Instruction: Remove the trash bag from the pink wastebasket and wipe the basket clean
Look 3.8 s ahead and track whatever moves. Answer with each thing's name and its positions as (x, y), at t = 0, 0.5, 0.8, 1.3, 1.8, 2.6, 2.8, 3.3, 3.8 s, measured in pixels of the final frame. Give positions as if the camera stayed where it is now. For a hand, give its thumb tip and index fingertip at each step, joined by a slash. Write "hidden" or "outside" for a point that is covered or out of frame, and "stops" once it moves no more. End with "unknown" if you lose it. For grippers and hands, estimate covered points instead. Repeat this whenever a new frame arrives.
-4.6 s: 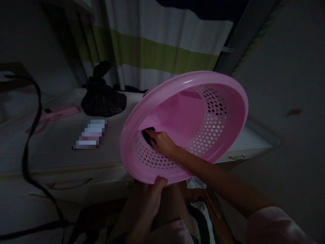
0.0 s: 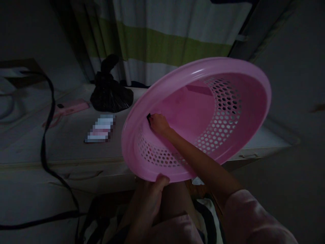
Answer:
pink plastic wastebasket: (193, 117) (196, 120) (197, 121) (200, 124) (197, 123) (196, 122) (191, 119) (191, 117) (199, 125)
small black cloth: (149, 119) (155, 131) (166, 132) (167, 134) (169, 136) (165, 125) (162, 130) (179, 124) hidden
right hand: (150, 118)/(150, 121) (155, 137)/(152, 132) (167, 137)/(165, 138) (174, 124)/(171, 120) (174, 143)/(163, 138) (164, 129)/(158, 125) (165, 136)/(156, 129) (184, 128)/(177, 128) (171, 130)/(163, 125)

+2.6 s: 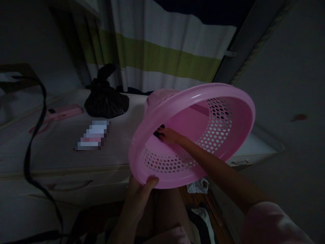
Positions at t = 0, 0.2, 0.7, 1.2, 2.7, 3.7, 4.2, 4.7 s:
pink plastic wastebasket: (189, 130) (185, 126) (184, 125) (192, 133) (177, 124) (184, 128) stops
small black cloth: (159, 131) (156, 137) (174, 131) hidden (142, 132) (161, 129) (150, 142) (163, 125)
left hand: (158, 173)/(148, 157) (157, 173)/(146, 157) (154, 174)/(147, 160) (156, 175)/(155, 166) (152, 174)/(144, 160) (154, 180)/(145, 165) unknown
right hand: (159, 136)/(153, 131) (160, 143)/(151, 135) (178, 135)/(171, 135) (166, 137)/(158, 131) (145, 143)/(139, 127) (157, 135)/(158, 137) (149, 148)/(143, 140) (161, 131)/(162, 126)

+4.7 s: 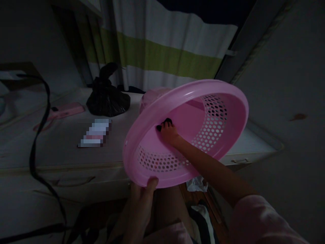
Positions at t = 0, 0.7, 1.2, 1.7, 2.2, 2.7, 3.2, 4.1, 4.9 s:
pink plastic wastebasket: (184, 127) (173, 114) (178, 115) (175, 112) (169, 108) (168, 109) (179, 113) (187, 119) (190, 123)
small black cloth: (164, 124) (149, 132) (143, 123) (143, 121) (142, 124) (149, 127) (169, 121) (174, 131) (165, 134)
left hand: (153, 177)/(145, 163) (152, 161)/(145, 154) (139, 149)/(143, 151) (144, 138)/(143, 139) (150, 140)/(147, 132) (155, 149)/(150, 139) (157, 158)/(154, 148) (157, 160)/(154, 148) (157, 161)/(154, 147)
right hand: (162, 129)/(163, 125) (149, 136)/(148, 135) (144, 128)/(144, 127) (145, 127)/(142, 121) (146, 128)/(141, 123) (152, 133)/(144, 127) (170, 126)/(167, 124) (178, 135)/(170, 133) (169, 141)/(159, 133)

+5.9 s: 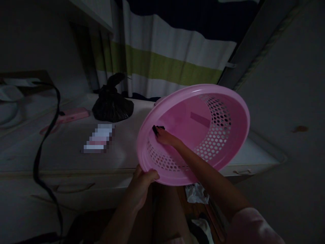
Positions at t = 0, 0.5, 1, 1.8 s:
right hand: (158, 135)/(154, 127) (149, 130)/(145, 121) (157, 136)/(153, 133) (159, 136)/(156, 133)

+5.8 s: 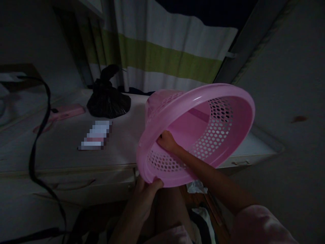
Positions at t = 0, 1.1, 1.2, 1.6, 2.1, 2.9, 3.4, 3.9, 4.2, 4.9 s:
pink plastic wastebasket: (192, 130) (195, 133) (195, 132) (194, 133) (197, 133) (189, 130) (189, 131) (175, 128) (177, 126) (173, 126)
small black cloth: (160, 136) (166, 140) (166, 140) (176, 141) (177, 135) (179, 126) (166, 132) (158, 137) (154, 134) (165, 134)
left hand: (161, 180)/(155, 165) (157, 175)/(153, 159) (157, 173)/(153, 158) (156, 175)/(146, 145) (159, 173)/(147, 141) (152, 168)/(150, 150) (150, 166)/(145, 146) (144, 155)/(142, 153) (150, 157)/(146, 155) (141, 154)/(135, 150)
right hand: (158, 137)/(150, 130) (164, 135)/(158, 131) (165, 141)/(158, 135) (184, 146)/(172, 144) (169, 133)/(162, 129) (181, 133)/(176, 130) (168, 136)/(162, 131) (161, 144)/(152, 138) (154, 140)/(150, 134) (167, 140)/(162, 133)

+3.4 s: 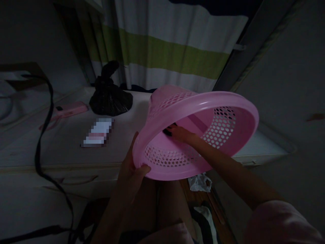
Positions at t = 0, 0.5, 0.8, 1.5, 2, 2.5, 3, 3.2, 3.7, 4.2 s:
pink plastic wastebasket: (191, 129) (177, 126) (179, 124) (174, 124) (178, 125) (172, 123) (179, 126) (176, 125) (182, 126) (184, 128)
small black cloth: (169, 130) (159, 135) (155, 132) (167, 132) (164, 133) (179, 126) (162, 136) (171, 135) (175, 134) (172, 128)
left hand: (150, 164)/(145, 144) (145, 153)/(143, 151) (151, 155)/(147, 153) (142, 152)/(136, 148) (143, 150)/(138, 145) (140, 152)/(133, 146) (144, 153)/(137, 148) (143, 153)/(136, 149) (145, 152)/(138, 148) (147, 155)/(141, 151)
right hand: (171, 134)/(164, 129) (162, 142)/(154, 136) (156, 137)/(152, 131) (169, 138)/(165, 131) (166, 141)/(161, 132) (179, 133)/(176, 126) (164, 146)/(158, 137) (174, 141)/(169, 135) (176, 141)/(171, 134) (173, 135)/(170, 128)

